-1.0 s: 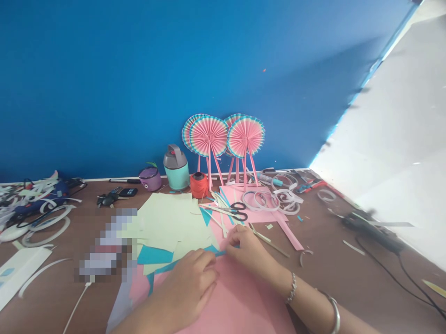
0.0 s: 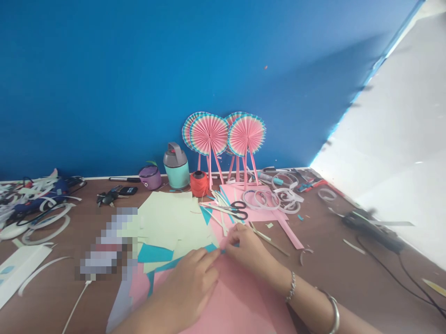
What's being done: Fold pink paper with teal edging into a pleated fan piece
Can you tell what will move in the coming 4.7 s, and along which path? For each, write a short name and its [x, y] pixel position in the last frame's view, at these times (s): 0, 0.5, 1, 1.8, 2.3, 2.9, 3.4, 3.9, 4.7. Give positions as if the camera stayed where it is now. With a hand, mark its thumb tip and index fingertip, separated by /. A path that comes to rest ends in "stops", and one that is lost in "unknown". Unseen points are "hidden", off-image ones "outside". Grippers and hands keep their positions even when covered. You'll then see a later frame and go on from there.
pink paper sheet with teal edging: [220, 297] [219, 298] [219, 297] [220, 297] [220, 296] [220, 295] [218, 295] [220, 294] [211, 292]
left hand: [211, 278]/[214, 283] [211, 281]/[216, 282] [209, 282]/[215, 281] [209, 283]/[214, 282] [209, 283]/[214, 282] [208, 283]/[214, 282] [207, 282]/[216, 281] [208, 282]/[216, 281] [210, 272]/[219, 273]
right hand: [233, 247]/[235, 253] [235, 245]/[236, 252] [236, 244]/[243, 249] [243, 245]/[252, 247] [244, 243]/[251, 249] [248, 244]/[251, 247] [246, 242]/[250, 245] unknown

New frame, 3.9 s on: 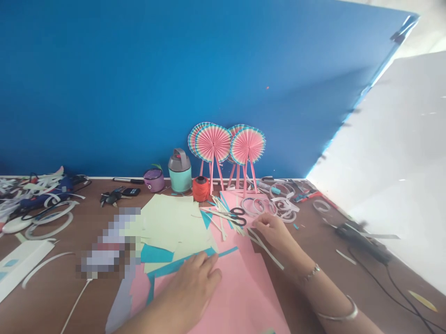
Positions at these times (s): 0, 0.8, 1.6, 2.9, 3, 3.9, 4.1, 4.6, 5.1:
pink paper sheet with teal edging: [217, 296] [209, 293] [213, 295] [205, 297] stops
long pale green paper strip: hidden hidden hidden [213, 247] [211, 248] [199, 244] [194, 250] [195, 257] [195, 256]
left hand: [206, 285]/[213, 284] [209, 274]/[217, 276] [218, 284]/[223, 283] [204, 250]/[207, 260] [198, 245]/[198, 255] [178, 238]/[175, 246] [167, 243]/[165, 251] [164, 249]/[164, 257] [163, 250]/[165, 260]

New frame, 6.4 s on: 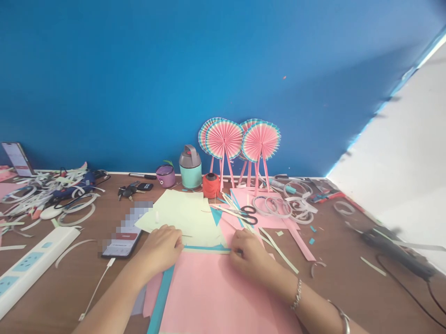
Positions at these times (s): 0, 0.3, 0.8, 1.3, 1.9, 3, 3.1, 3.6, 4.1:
left hand: [176, 242]/[176, 252] [176, 242]/[177, 254] [176, 242]/[176, 253] [169, 243]/[177, 246] [195, 271]/[208, 270] [202, 274]/[219, 254] [202, 273]/[218, 255] [205, 274]/[220, 255] [206, 281]/[225, 255]
right hand: [241, 254]/[242, 258] [240, 254]/[242, 257] [239, 256]/[242, 258] [239, 255]/[242, 256] [240, 256]/[242, 258] [246, 253]/[250, 258] [246, 254]/[251, 259] [247, 257]/[249, 262] [248, 257]/[250, 263]

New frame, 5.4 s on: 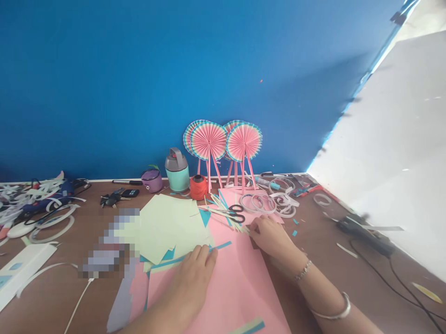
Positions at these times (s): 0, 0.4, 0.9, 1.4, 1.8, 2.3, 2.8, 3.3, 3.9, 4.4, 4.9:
short pale green paper strip: [245, 229] [245, 229] [232, 229] [220, 249] stops
left hand: [195, 273]/[215, 252] [197, 272]/[216, 252] [195, 273]/[216, 253] [197, 272]/[213, 261] [198, 273]/[212, 261] [197, 273]/[212, 260] [198, 272]/[211, 262] [199, 273]/[211, 261] [200, 272]/[212, 261] [199, 276]/[214, 257] [201, 272]/[217, 251]
right hand: [256, 230]/[255, 234] [254, 229]/[253, 232] [241, 229]/[236, 233] [232, 243]/[219, 236] stops

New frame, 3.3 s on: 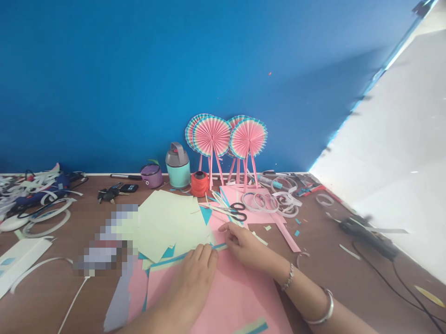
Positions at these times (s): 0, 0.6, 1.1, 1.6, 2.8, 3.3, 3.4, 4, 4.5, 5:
long pale green paper strip: [179, 263] [179, 263] [179, 263] [179, 263] [179, 263] [178, 263] [178, 262] [164, 269] stops
left hand: [199, 272]/[212, 260] [200, 271]/[213, 259] [199, 275]/[215, 255] [202, 270]/[218, 250] [202, 270]/[217, 249] [200, 271]/[217, 252] [199, 270]/[216, 252] [214, 245]/[213, 256] stops
right hand: [232, 242]/[220, 234] [232, 242]/[220, 234] [231, 242]/[220, 234] [233, 243]/[220, 233] [241, 242]/[236, 240] [233, 243]/[233, 245] [233, 244]/[233, 247] [231, 241]/[229, 247] [237, 242]/[232, 249] [237, 238]/[235, 244]

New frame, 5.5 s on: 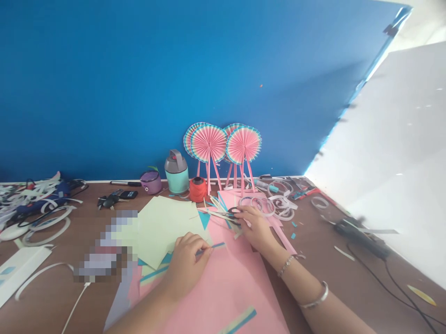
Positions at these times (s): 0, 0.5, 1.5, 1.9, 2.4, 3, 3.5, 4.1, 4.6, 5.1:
pink paper sheet with teal edging: [202, 290] [198, 287] [196, 275] [196, 275] [196, 276] [196, 277] [196, 277] [197, 276] [197, 262] [204, 247]
short pale green paper strip: [218, 249] [212, 240] hidden hidden hidden hidden hidden hidden hidden hidden
black-handled scissors: [228, 215] [225, 213] [224, 235] [224, 235] [223, 236] [223, 236] [223, 236] [226, 226] [244, 220] hidden
left hand: [209, 248]/[209, 259] [204, 241]/[205, 250] [194, 233]/[194, 240] [195, 233]/[194, 240] [196, 234]/[195, 241] [195, 233]/[194, 241] [195, 233]/[193, 242] [195, 232]/[194, 241] [187, 219]/[188, 225] [191, 205]/[191, 209]
right hand: [239, 219]/[231, 221] [239, 216]/[231, 214] [233, 245]/[219, 235] [234, 245]/[218, 233] [232, 246]/[216, 235] [231, 246]/[216, 236] [232, 246]/[216, 237] [233, 238]/[223, 225] [248, 223]/[246, 223] [245, 211]/[240, 226]

